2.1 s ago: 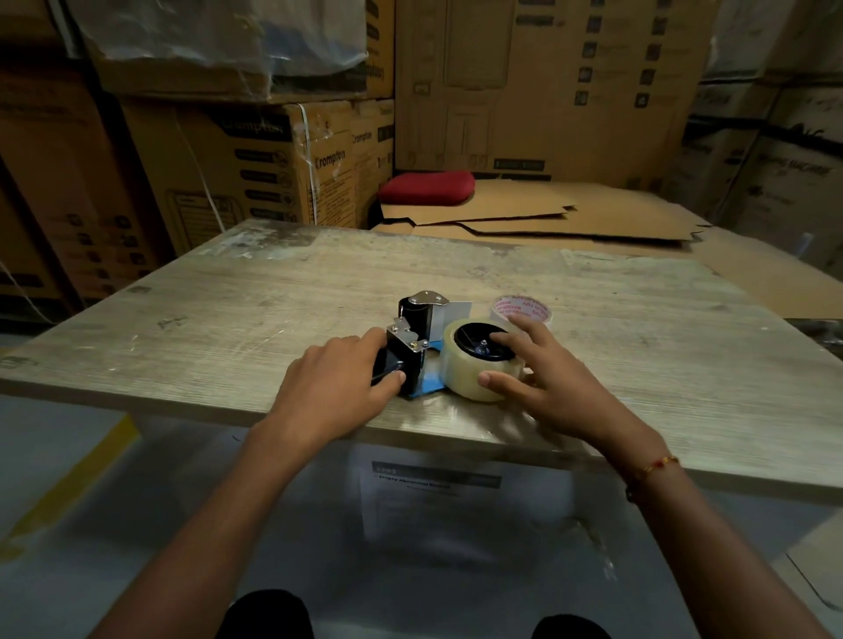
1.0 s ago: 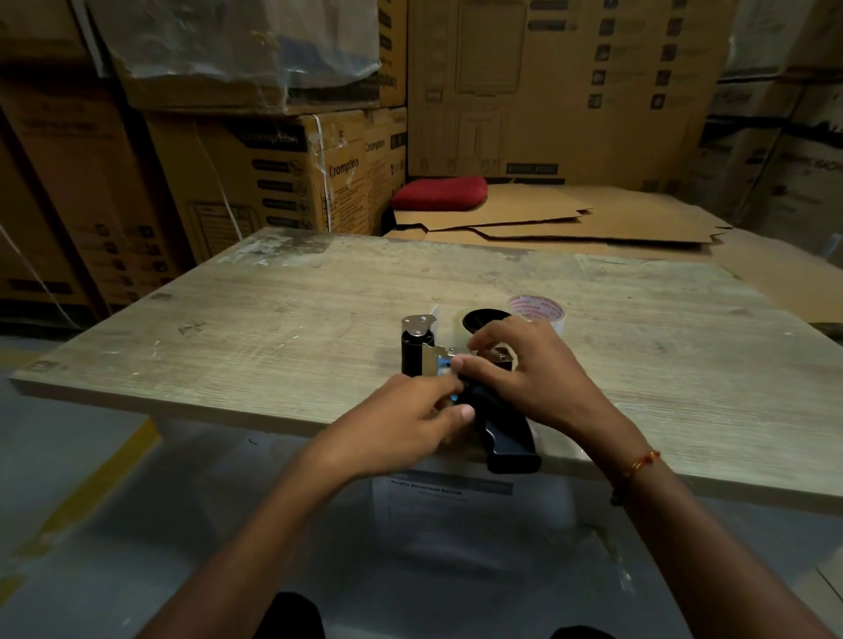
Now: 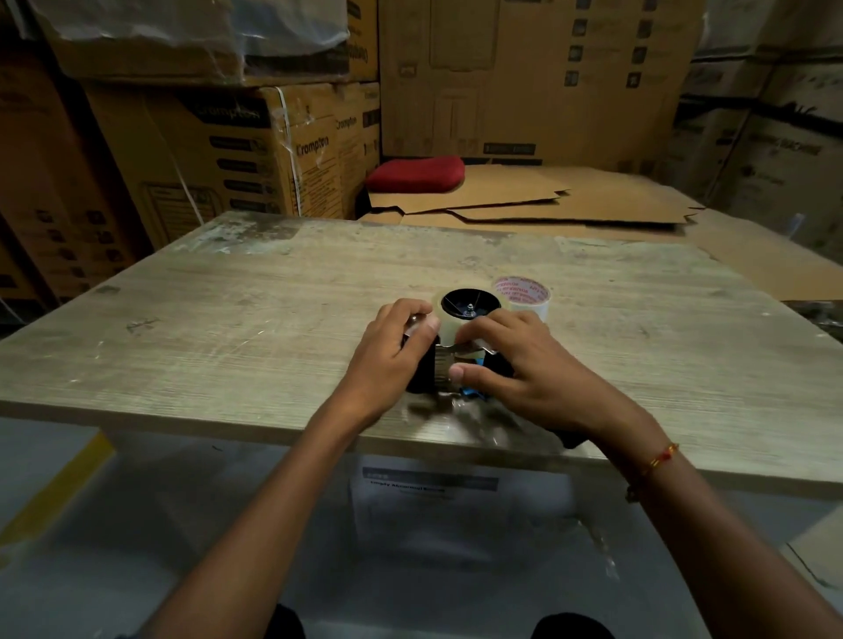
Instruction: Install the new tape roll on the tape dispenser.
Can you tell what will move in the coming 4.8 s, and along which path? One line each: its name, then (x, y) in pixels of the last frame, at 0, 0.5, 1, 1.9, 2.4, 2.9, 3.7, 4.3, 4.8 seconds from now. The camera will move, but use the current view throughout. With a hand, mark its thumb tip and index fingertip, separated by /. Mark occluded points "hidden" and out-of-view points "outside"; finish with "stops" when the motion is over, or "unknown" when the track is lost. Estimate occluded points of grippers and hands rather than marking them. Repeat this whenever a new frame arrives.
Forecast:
blue and black tape dispenser with clear tape roll: (464, 356) (468, 355) (463, 347) (460, 346) (456, 347) (451, 347) stops
left hand: (434, 318)/(437, 310) (430, 312)/(439, 299) (448, 323)/(429, 322) (437, 347)/(431, 355) (411, 377)/(399, 381) (388, 356)/(382, 368) (400, 377)/(388, 384) (377, 373)/(361, 382) (375, 344)/(368, 337)
right hand: (451, 368)/(451, 346) (489, 309)/(479, 309) (460, 325)/(476, 292) (461, 326)/(468, 304) (460, 327)/(464, 308) (460, 330)/(449, 320) stops

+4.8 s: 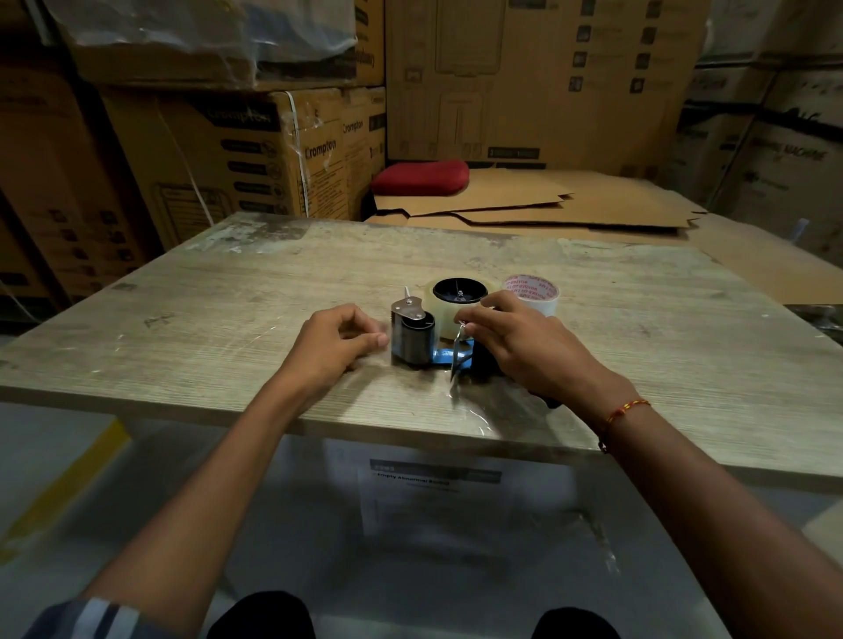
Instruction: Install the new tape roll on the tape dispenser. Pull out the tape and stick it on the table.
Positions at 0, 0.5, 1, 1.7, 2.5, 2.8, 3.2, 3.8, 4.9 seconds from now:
blue and black tape dispenser with clear tape roll: (454, 340) (453, 339) (451, 343) (448, 345) (451, 350) (457, 350) (458, 324) (453, 251) (471, 153)
left hand: (384, 339)/(377, 333) (383, 347)/(372, 340) (365, 353)/(359, 341) (375, 343)/(387, 322) (368, 359)/(380, 358) (372, 342)/(386, 344) (384, 285)/(397, 279) (398, 212)/(404, 200) (419, 90)/(429, 129)
right hand: (468, 324)/(455, 311) (468, 324)/(455, 312) (473, 327)/(454, 318) (451, 345)/(454, 327) (459, 348)/(491, 327) (481, 375)/(485, 356) (478, 346)/(473, 342) (466, 260)/(458, 276) (470, 164)/(474, 184)

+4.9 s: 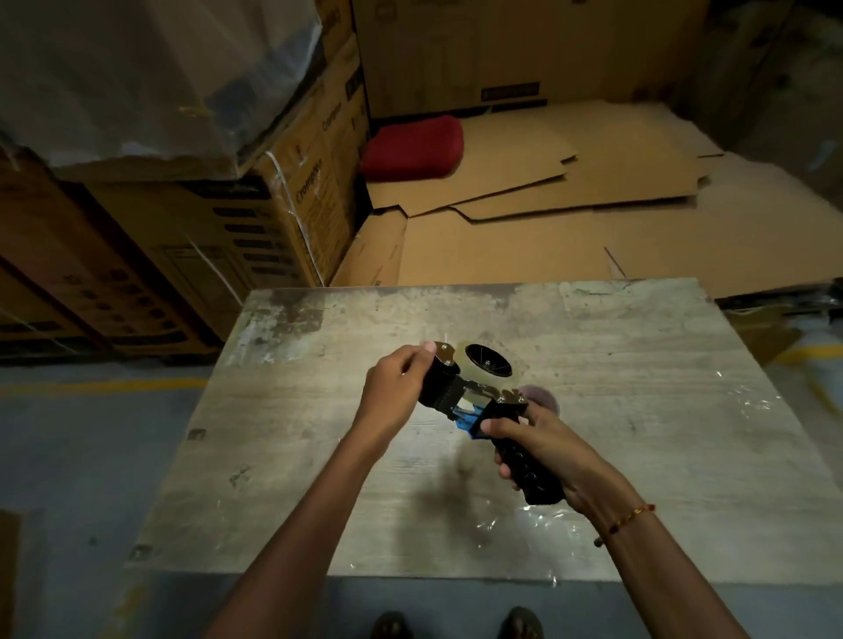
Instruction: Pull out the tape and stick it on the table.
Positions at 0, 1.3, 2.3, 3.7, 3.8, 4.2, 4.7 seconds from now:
blue and black tape dispenser with clear tape roll: (481, 399) (513, 437) (570, 496) (584, 577) (603, 578) (631, 574) (612, 573)
left hand: (429, 341)/(440, 355) (466, 406)/(483, 431) (492, 468)/(493, 448) (551, 502)/(555, 505) (561, 494)/(564, 498) (580, 491)/(585, 497) (566, 495)/(571, 499)
right hand: (482, 427)/(485, 412) (513, 499)/(556, 447) (552, 555)/(601, 516) outside/(616, 616) (585, 632)/(636, 606) (610, 626)/(663, 602) (597, 635)/(647, 600)

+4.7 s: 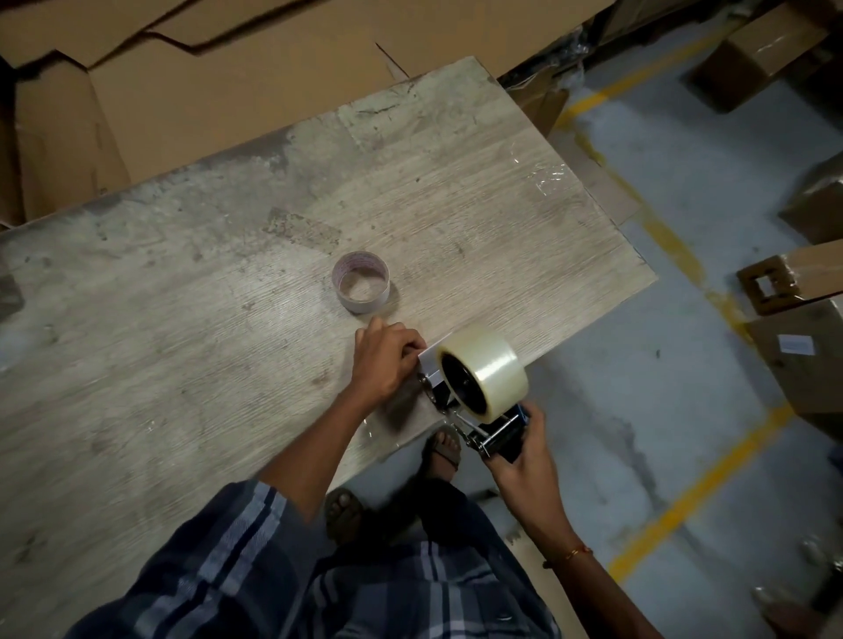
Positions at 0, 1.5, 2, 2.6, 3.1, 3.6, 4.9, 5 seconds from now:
blue and black tape dispenser with clear tape roll: (476, 397) (471, 403) (467, 399) (464, 392) (483, 429) (485, 424) (503, 429) (501, 441)
left hand: (420, 347)/(426, 348) (410, 345)/(414, 307) (425, 395)/(427, 349) (425, 415)/(424, 351) (432, 414)/(430, 344) (435, 441)/(449, 375) (427, 441)/(446, 390) (438, 444)/(453, 395)
right hand: (478, 449)/(506, 404) (469, 448)/(496, 406) (455, 460)/(495, 400) (459, 443)/(497, 406) (483, 483)/(522, 445) (485, 477)/(526, 435) (504, 482)/(537, 446) (501, 484)/(535, 454)

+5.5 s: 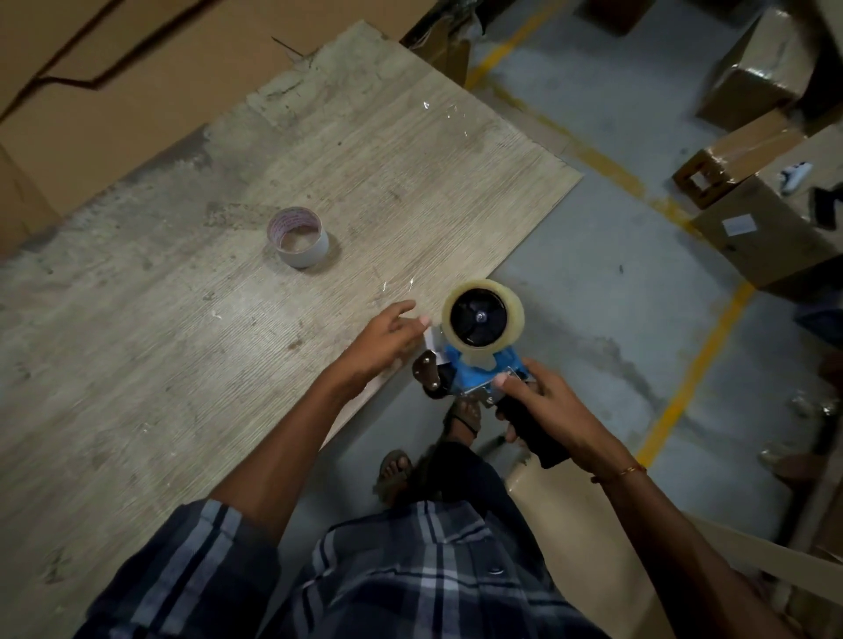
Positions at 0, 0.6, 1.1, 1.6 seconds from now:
blue and black tape dispenser with clear tape roll: (481, 362) (369, 347) (294, 329) (264, 305)
left hand: (427, 319)/(420, 306) (336, 323)/(336, 326) (248, 331)/(235, 342) (235, 342)/(235, 338)
right hand: (496, 375)/(498, 373) (388, 369)/(399, 320) (342, 326)/(314, 288) (307, 291)/(284, 268)

